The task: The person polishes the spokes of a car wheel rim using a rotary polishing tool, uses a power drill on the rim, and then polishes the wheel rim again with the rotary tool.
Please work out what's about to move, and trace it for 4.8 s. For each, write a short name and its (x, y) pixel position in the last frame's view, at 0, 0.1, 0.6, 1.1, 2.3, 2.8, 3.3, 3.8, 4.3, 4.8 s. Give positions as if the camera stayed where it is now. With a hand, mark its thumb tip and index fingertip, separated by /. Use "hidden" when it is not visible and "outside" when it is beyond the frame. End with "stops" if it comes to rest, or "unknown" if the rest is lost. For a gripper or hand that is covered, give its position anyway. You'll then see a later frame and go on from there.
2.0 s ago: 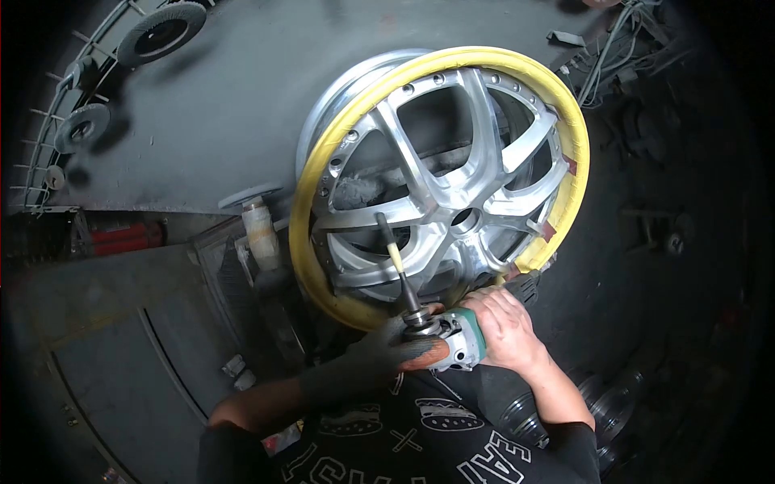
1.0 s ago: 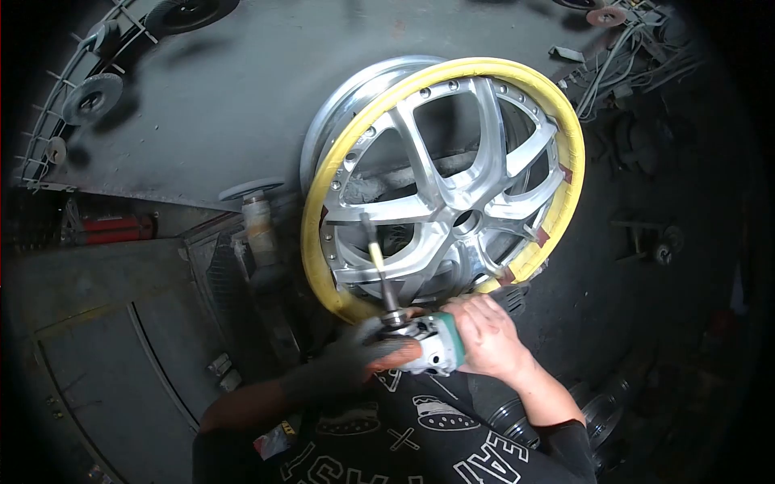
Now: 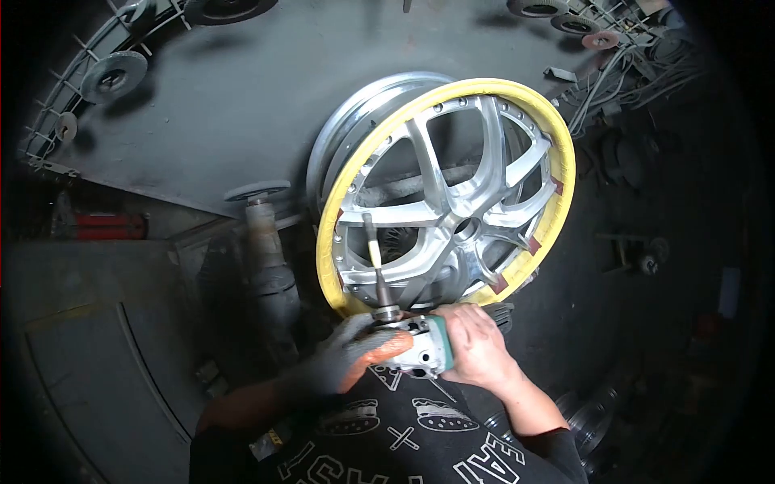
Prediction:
green and silver rotary polishing tool: (421, 345) (408, 345) (432, 348) (390, 349) (468, 404) (537, 371) (546, 339) (531, 343) (532, 352) (386, 419)
left hand: (402, 339)/(407, 318) (396, 335)/(402, 328) (416, 331)/(426, 330) (354, 320)/(375, 325) (445, 434)/(471, 376) (534, 410)/(526, 335) (551, 382)/(543, 331) (496, 364)/(485, 332) (392, 288)/(348, 261) (396, 457)/(372, 372)
right hand: (445, 357)/(435, 313) (435, 357)/(425, 314) (453, 365)/(452, 318) (419, 372)/(415, 316) (479, 409)/(490, 377) (521, 407)/(519, 355) (551, 389)/(523, 315) (535, 399)/(514, 325) (530, 406)/(512, 342) (424, 367)/(434, 326)

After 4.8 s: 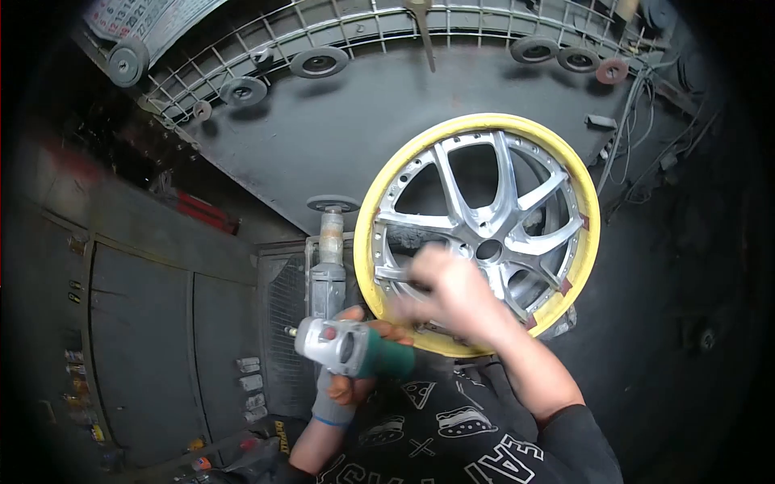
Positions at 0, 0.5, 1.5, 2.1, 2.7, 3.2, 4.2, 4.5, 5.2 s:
green and silver rotary polishing tool: (351, 348) (305, 357) (307, 351) (301, 344) (302, 336) (303, 340) (384, 293) (438, 287) (400, 296)
left hand: (343, 386)/(357, 309) (295, 386)/(304, 325) (300, 381)/(310, 320) (295, 371)/(303, 316) (294, 358)/(304, 310) (298, 364)/(309, 313) (392, 305)/(384, 288) (357, 313)/(361, 268) (387, 319)/(373, 286)
right hand: (393, 306)/(412, 281) (380, 211)/(393, 213) (397, 249)/(406, 239) (374, 219)/(382, 221) (383, 222)/(386, 216) (381, 226)/(389, 220) (381, 346)/(386, 283) (435, 332)/(428, 274) (443, 262)/(380, 293)

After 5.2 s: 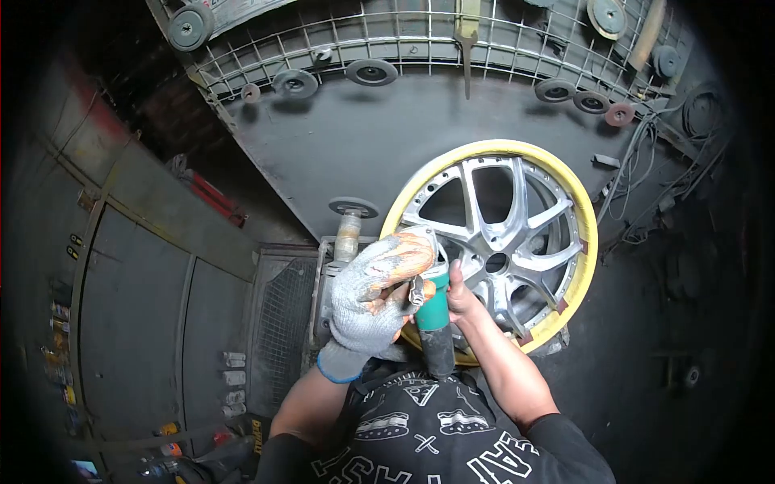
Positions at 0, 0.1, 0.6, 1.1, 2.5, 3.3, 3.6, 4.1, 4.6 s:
green and silver rotary polishing tool: (429, 281) (428, 285) (445, 316) (497, 275) (492, 286) (453, 287) (440, 274) (479, 279) (435, 268)
left hand: (426, 290)/(418, 258) (434, 290)/(425, 256) (477, 313)/(490, 273) (478, 372)/(470, 319) (479, 279)/(505, 277) (436, 288)/(473, 278) (422, 240)/(467, 275) (467, 233)/(505, 270) (424, 231)/(461, 252)
right hand: (465, 259)/(402, 285) (459, 258)/(395, 285) (439, 261)/(375, 279) (478, 326)/(499, 267) (495, 299)/(494, 286) (444, 300)/(462, 277) (430, 288)/(453, 270) (477, 290)/(493, 274) (428, 292)/(456, 265)

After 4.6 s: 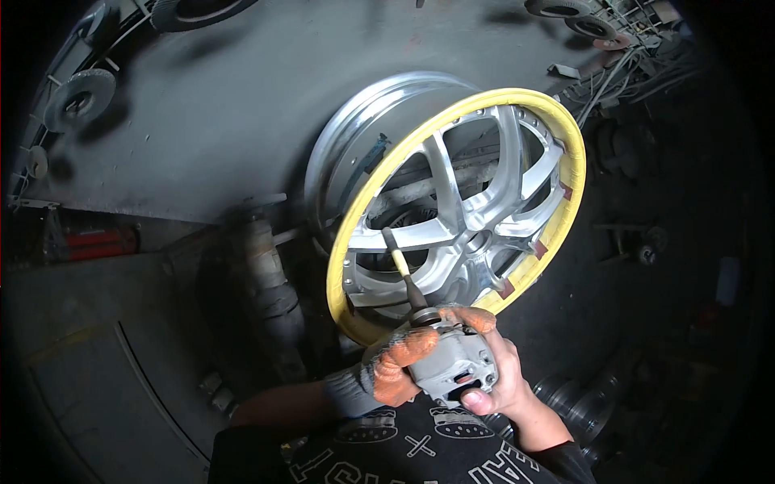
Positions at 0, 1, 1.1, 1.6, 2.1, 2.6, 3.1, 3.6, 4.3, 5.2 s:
green and silver rotary polishing tool: (455, 363) (473, 356) (460, 361) (412, 376) (444, 372) (470, 353) (421, 372) (410, 374) (402, 376) (477, 352)
left hand: (433, 335)/(482, 322) (456, 303)/(501, 313) (433, 314)/(478, 315) (382, 326)/(427, 327) (415, 318)/(469, 336) (451, 308)/(505, 310) (385, 332)/(443, 332) (373, 333)/(440, 330) (337, 371)/(395, 334) (449, 296)/(490, 309)
right hand: (458, 400)/(461, 315) (524, 376)/(486, 304) (506, 383)/(475, 310) (445, 402)/(434, 323) (490, 405)/(469, 324) (512, 363)/(497, 319) (449, 397)/(457, 334) (434, 402)/(447, 330) (418, 413)/(443, 341) (519, 363)/(498, 304)

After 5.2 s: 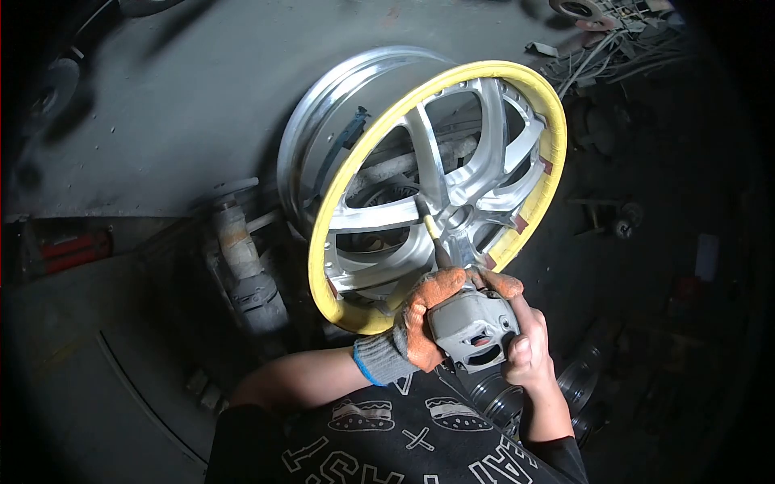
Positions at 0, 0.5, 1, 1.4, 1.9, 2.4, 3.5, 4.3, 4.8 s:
green and silver rotary polishing tool: (473, 329) (413, 359) (472, 350) (479, 348) (417, 366) (488, 344) (473, 347) (446, 348) (468, 338)
left hand: (440, 272)/(483, 284) (373, 322)/(409, 317) (440, 314)/(502, 306) (455, 314)/(506, 307) (392, 330)/(427, 322) (468, 301)/(515, 306) (443, 326)/(461, 311) (432, 337)/(453, 318) (446, 320)/(470, 316)
right hand: (521, 338)/(489, 279) (441, 375)/(438, 307) (534, 364)/(485, 291) (538, 358)/(486, 291) (446, 396)/(445, 314) (482, 351)/(523, 294) (485, 332)/(496, 299) (461, 330)/(470, 301) (480, 328)/(490, 299)

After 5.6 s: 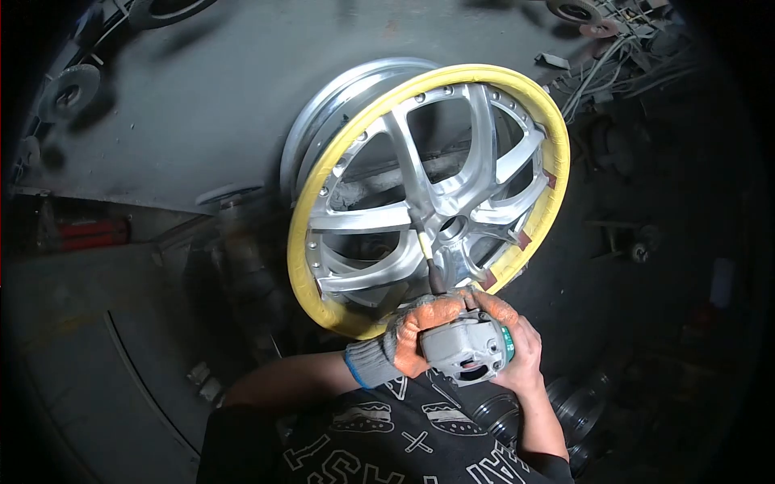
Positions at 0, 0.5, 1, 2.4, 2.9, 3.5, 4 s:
green and silver rotary polishing tool: (467, 347) (404, 368) (430, 362) (378, 360) (378, 356) (379, 358) (367, 358)
left hand: (441, 346)/(480, 313) (364, 364)/(386, 339) (381, 379)/(408, 334) (325, 352)/(366, 320) (343, 354)/(372, 320) (349, 347)/(377, 319) (327, 347)/(358, 314)
right hand: (472, 352)/(493, 312) (428, 364)/(445, 330) (450, 364)/(474, 325) (435, 361)/(432, 316) (437, 359)/(433, 312) (441, 366)/(438, 318) (434, 368)/(433, 320)

